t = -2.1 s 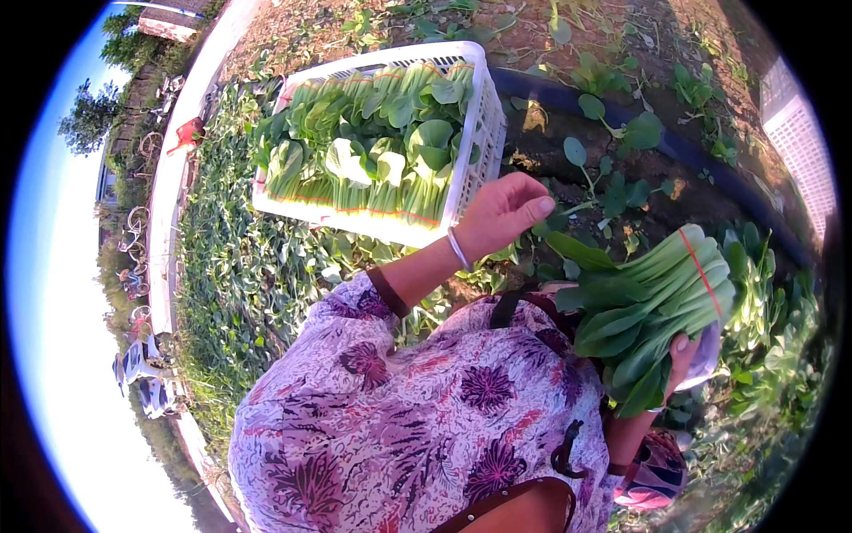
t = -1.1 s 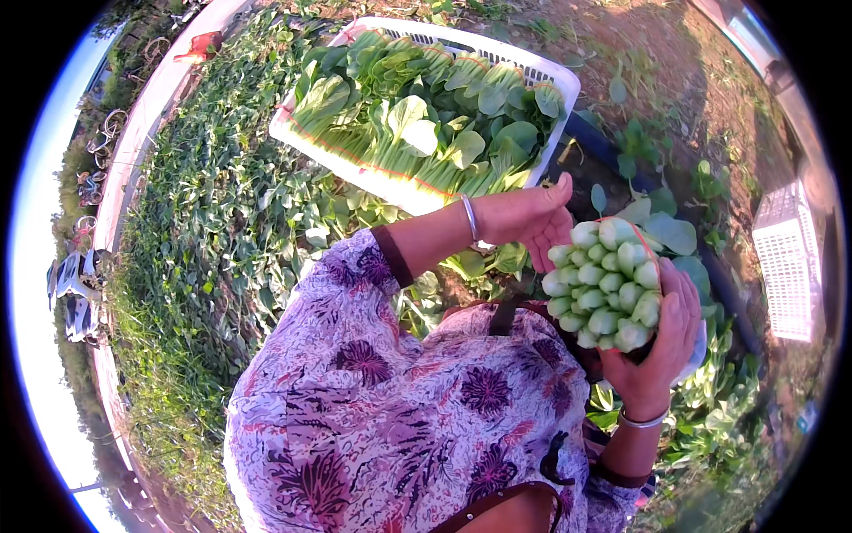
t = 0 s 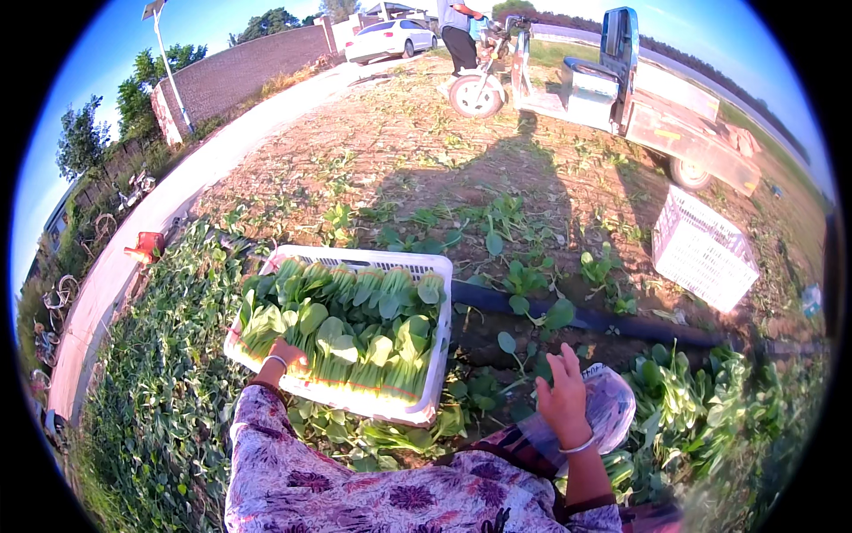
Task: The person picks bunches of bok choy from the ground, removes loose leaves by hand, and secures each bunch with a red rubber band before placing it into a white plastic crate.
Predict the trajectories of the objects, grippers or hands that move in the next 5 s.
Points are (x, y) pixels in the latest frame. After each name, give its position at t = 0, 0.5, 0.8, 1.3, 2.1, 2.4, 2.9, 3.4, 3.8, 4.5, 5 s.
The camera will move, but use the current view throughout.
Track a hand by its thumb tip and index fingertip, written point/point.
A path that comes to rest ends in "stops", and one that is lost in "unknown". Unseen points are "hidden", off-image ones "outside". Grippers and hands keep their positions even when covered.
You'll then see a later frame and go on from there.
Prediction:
bok choy bunch with red rubber band: (296, 340) (302, 339) (303, 331) (322, 322) hidden hidden hidden hidden hidden hidden hidden
white plastic crate of bok choy: (343, 330) (343, 330) (343, 330) (343, 330) (343, 330) (343, 330) (384, 352) (376, 352) (375, 355) (421, 365) (439, 353)
left hand: (307, 363)/(287, 344) (310, 365)/(302, 353) (315, 351)/(304, 338) (308, 335)/(288, 324) (436, 306)/(436, 302) (444, 297)/(441, 297) (469, 288)/(445, 280) (445, 287)/(432, 284) (455, 305)/(437, 299) (502, 287)/(492, 286) (516, 278)/(495, 273)
right hand: (542, 382)/(552, 356) (547, 381)/(558, 358) (553, 390)/(565, 369) (556, 387)/(568, 369) (535, 386)/(534, 383) (449, 394)/(448, 397) (423, 386)/(435, 385) (426, 394)/(433, 386) (421, 408)/(430, 402) (488, 402)/(498, 396) (522, 397)/(529, 393)

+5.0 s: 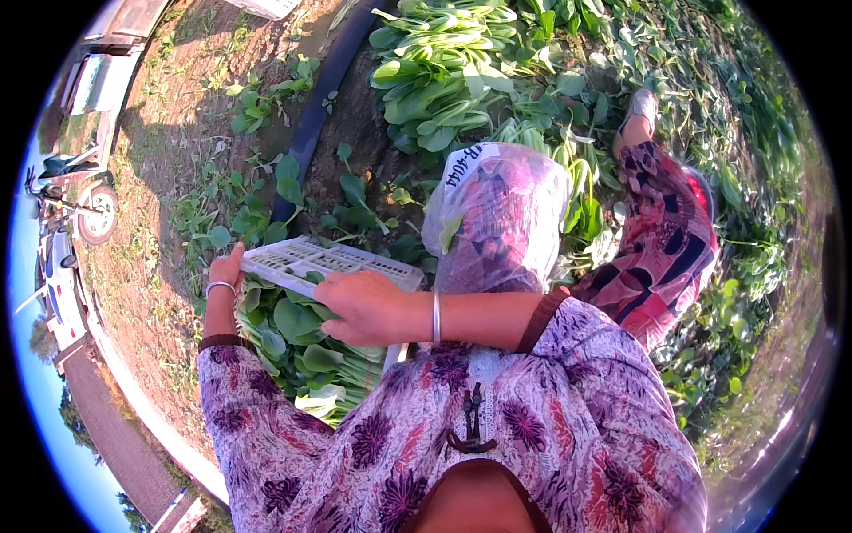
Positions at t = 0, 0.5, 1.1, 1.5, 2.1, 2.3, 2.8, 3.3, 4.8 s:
white plastic crate of bok choy: (324, 320) (265, 322) stops
loose bok choy bunch: hidden (526, 203) (522, 159) (520, 157) (563, 126) (573, 136) (539, 169) (532, 154) (542, 169)
left hand: (240, 245)/(236, 270) (484, 73)/(439, 77) (497, 117)/(471, 100) (508, 122)/(482, 104) (591, 161)/(566, 74) (603, 164)/(561, 76) (529, 114)/(531, 120) (512, 113)/(487, 110) (567, 175)/(553, 138)
right hand: (335, 325)/(335, 308) (578, 132)/(571, 132) (486, 154)/(512, 136) (511, 166)/(527, 156) (556, 147)/(580, 122) (557, 161)/(586, 126) (544, 188)/(558, 148) (575, 170)/(587, 140) (558, 176)/(573, 143)

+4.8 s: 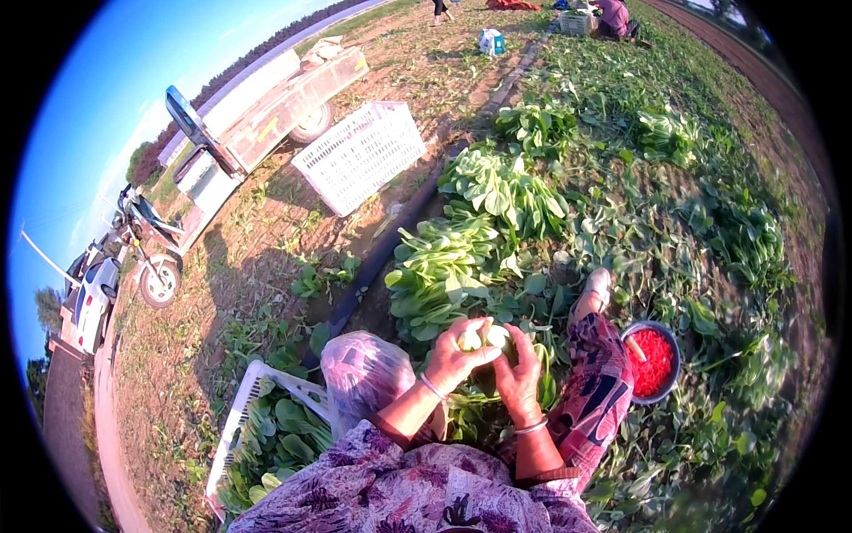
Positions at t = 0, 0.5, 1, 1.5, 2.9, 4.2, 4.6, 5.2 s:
loose bok choy bunch: (485, 349) (480, 351) (478, 359) (478, 371) (464, 362) (472, 364) (468, 357) (457, 358)
left hand: (496, 349)/(489, 325) (499, 351)/(489, 317) (490, 358)/(487, 324) (489, 370)/(491, 327) (477, 360)/(478, 330) (494, 365)/(480, 346) (490, 359)/(470, 331) (479, 358)/(456, 322)
right hand: (495, 353)/(506, 327) (488, 355)/(499, 332) (506, 347)/(501, 335) (496, 350)/(498, 349) (474, 362)/(481, 334) (532, 365)/(535, 369) (515, 344)/(527, 334) (466, 373)/(471, 334)

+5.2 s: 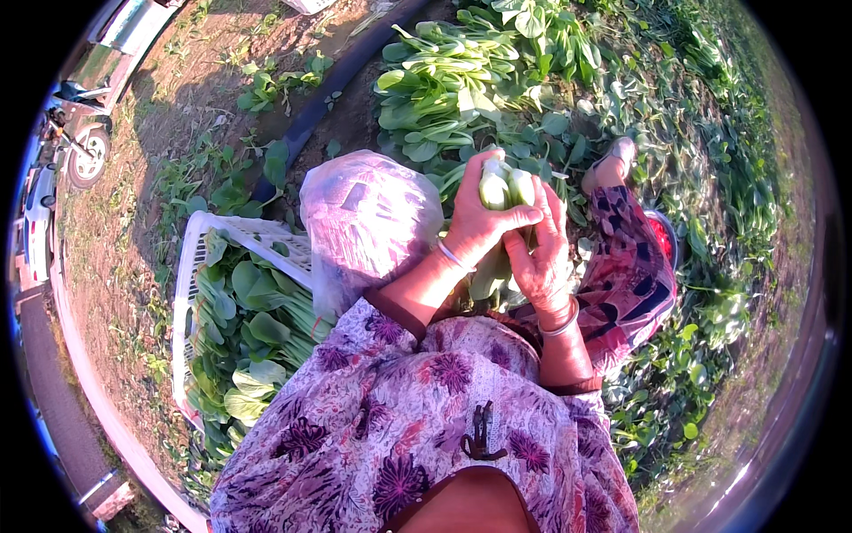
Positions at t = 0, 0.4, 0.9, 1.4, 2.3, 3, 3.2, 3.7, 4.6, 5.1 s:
loose bok choy bunch: (503, 207) (459, 123) (425, 66) (445, 68) (585, 199) (596, 200) stops
left hand: (533, 212)/(502, 155) (490, 92)/(456, 37) (433, 22)/(430, 1) (479, 61)/(462, 14) (609, 218)/(624, 160) (620, 210)/(621, 159) (621, 204)/(619, 157) (613, 201)/(606, 154) (618, 209)/(621, 156) (623, 210)/(625, 161)
right hand: (514, 230)/(532, 179) (597, 174)/(599, 160) (533, 196)/(545, 193) (514, 201)/(521, 197) (617, 201)/(623, 158) (632, 207)/(624, 162) (628, 219)/(620, 160) (598, 201)/(620, 157) (594, 201)/(625, 166) (595, 199)/(625, 166)

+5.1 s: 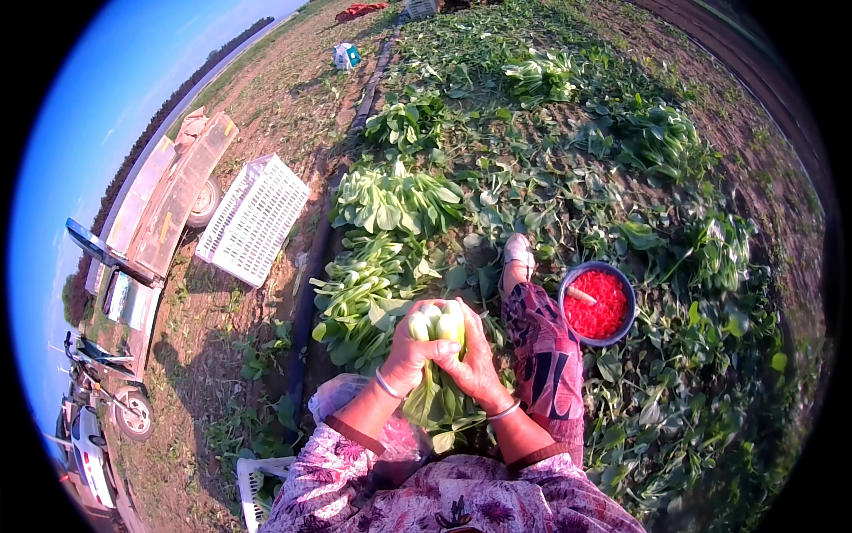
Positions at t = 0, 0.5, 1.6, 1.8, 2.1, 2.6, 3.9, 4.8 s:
right hand: (432, 354)/(462, 300) (433, 354)/(460, 299) (431, 356)/(455, 303) (432, 351)/(456, 307) (434, 350)/(454, 318) (432, 351)/(453, 320) (451, 339)/(456, 302) (448, 346)/(464, 304)

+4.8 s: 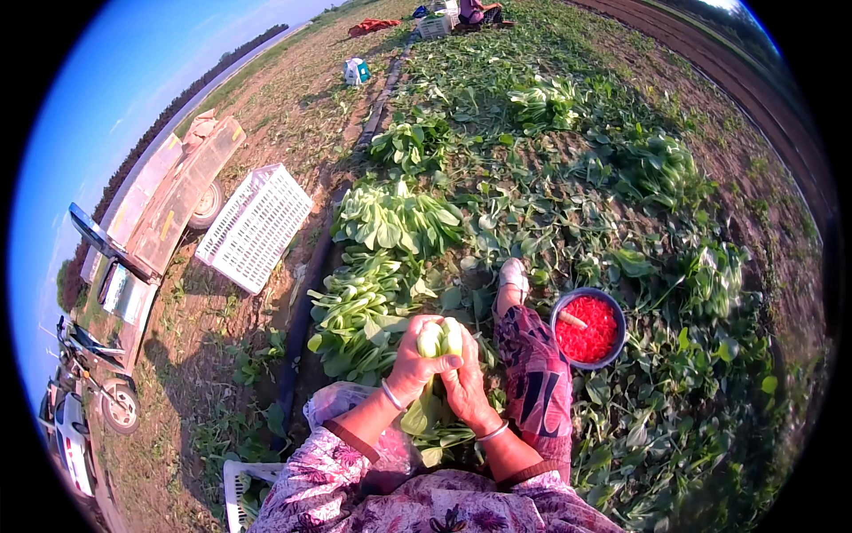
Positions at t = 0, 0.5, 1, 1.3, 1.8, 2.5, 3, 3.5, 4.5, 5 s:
loose bok choy bunch: (437, 362) (437, 363) (437, 364) (437, 364) (438, 365) (437, 363) (437, 363) (434, 363) (427, 361) (324, 346)

